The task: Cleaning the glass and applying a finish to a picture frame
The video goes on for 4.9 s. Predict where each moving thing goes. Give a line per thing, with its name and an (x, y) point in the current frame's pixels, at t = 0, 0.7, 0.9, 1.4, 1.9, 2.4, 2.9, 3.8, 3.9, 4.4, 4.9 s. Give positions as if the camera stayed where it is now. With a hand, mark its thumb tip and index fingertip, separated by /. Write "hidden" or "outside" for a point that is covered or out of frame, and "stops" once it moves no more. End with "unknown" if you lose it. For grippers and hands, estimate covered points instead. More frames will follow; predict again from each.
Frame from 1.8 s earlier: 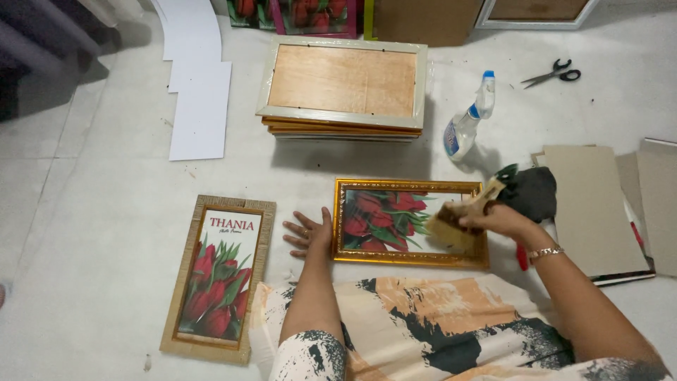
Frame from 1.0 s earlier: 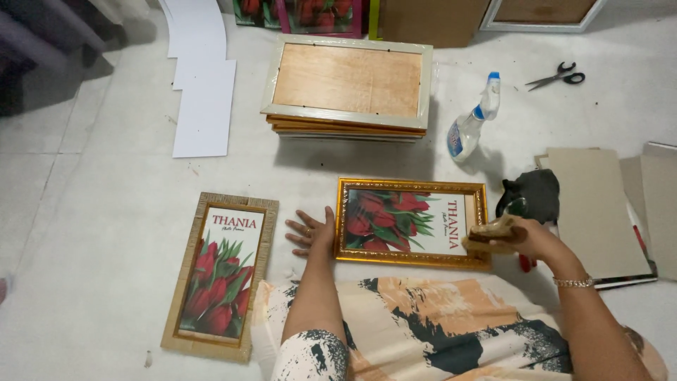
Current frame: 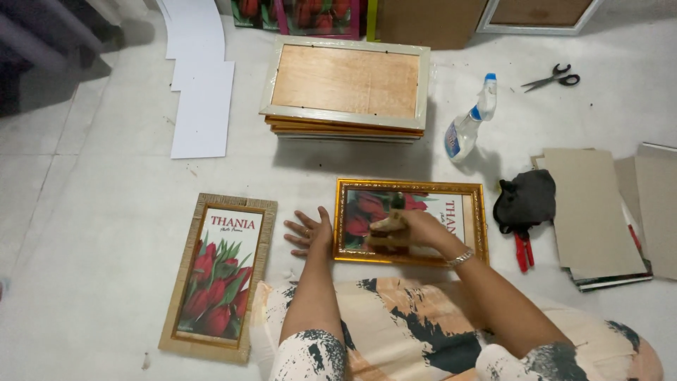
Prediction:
wide paintbrush with green-tipped wooden handle: (388, 226) (484, 197) (496, 177) (439, 193) (344, 189) (372, 209) (374, 178) (369, 189) (382, 190) (523, 201) (394, 200)
right hand: (393, 245)/(397, 226) (485, 209)/(496, 200) (491, 189)/(507, 187) (455, 206)/(449, 192) (349, 197)/(351, 185) (363, 222)/(369, 220) (360, 190)/(375, 194) (359, 199)/(372, 205) (372, 199)/(385, 208) (507, 207)/(514, 217) (383, 208)/(394, 217)

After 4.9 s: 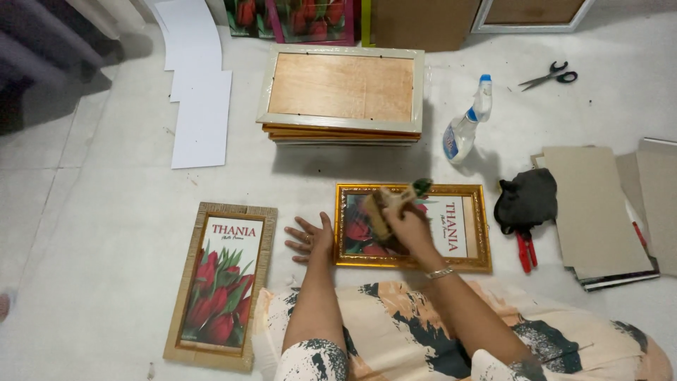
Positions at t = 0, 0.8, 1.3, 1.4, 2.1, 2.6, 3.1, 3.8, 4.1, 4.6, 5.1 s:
wide paintbrush with green-tipped wooden handle: (391, 202) (505, 212) (385, 219) (420, 219) (368, 228) (522, 228) (368, 232) (506, 230) (386, 227) (452, 235) (426, 232)
right hand: (381, 211)/(392, 219) (483, 212)/(491, 227) (375, 232)/(383, 239) (406, 231)/(414, 238) (354, 239)/(368, 248) (497, 233)/(507, 246) (358, 244)/(369, 249) (484, 239)/(490, 248) (378, 243)/(386, 249) (433, 247)/(441, 253) (413, 244)/(424, 260)

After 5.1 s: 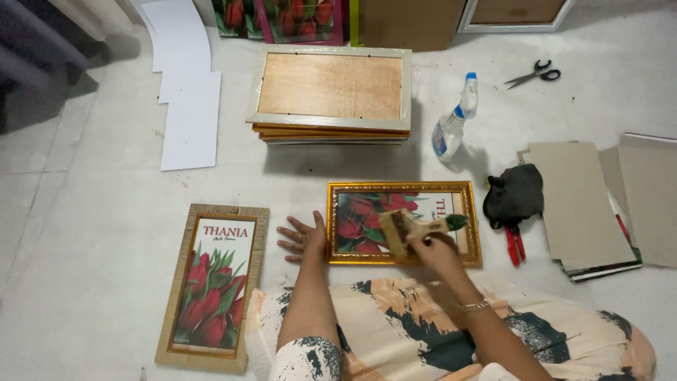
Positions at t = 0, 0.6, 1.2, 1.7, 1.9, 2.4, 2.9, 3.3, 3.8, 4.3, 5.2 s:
wide paintbrush with green-tipped wooden handle: (417, 229) (435, 226) (380, 222) (453, 216) (489, 212) (371, 200) (484, 201) (351, 193) (493, 195) (356, 194) (377, 205)
right hand: (404, 240)/(416, 256) (418, 240)/(427, 242) (371, 237)/(381, 246) (442, 225)/(447, 236) (473, 218)/(479, 231) (364, 211)/(372, 217) (467, 205)/(468, 217) (344, 203)/(354, 208) (476, 200)/(484, 211) (348, 204)/(356, 206) (369, 216)/(376, 227)

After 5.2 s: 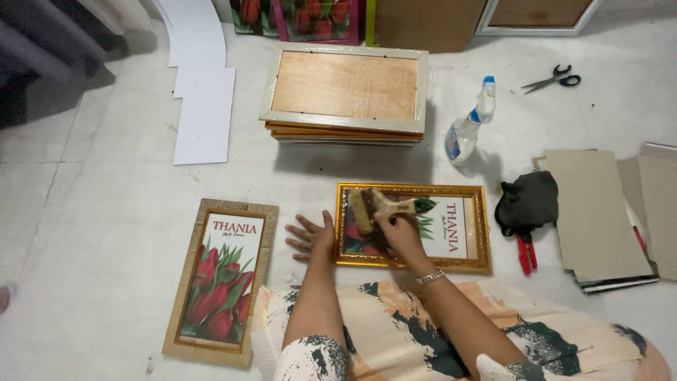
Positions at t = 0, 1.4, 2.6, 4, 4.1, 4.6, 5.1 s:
wide paintbrush with green-tipped wooden handle: (385, 207) (501, 222) (445, 232) (514, 210) (509, 205) (494, 186) (484, 188)
right hand: (377, 219)/(384, 229) (484, 230)/(492, 243) (432, 244)/(437, 260) (497, 221)/(508, 230) (492, 215)/(502, 226) (485, 199)/(494, 202) (470, 201)/(489, 207)

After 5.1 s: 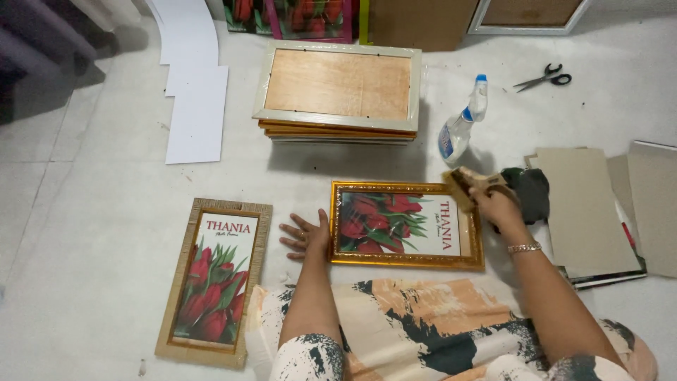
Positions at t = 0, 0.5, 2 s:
wide paintbrush with green-tipped wooden handle: (478, 184) (424, 213) (400, 177)
right hand: (464, 197)/(483, 203) (424, 223)/(432, 223) (388, 189)/(398, 190)

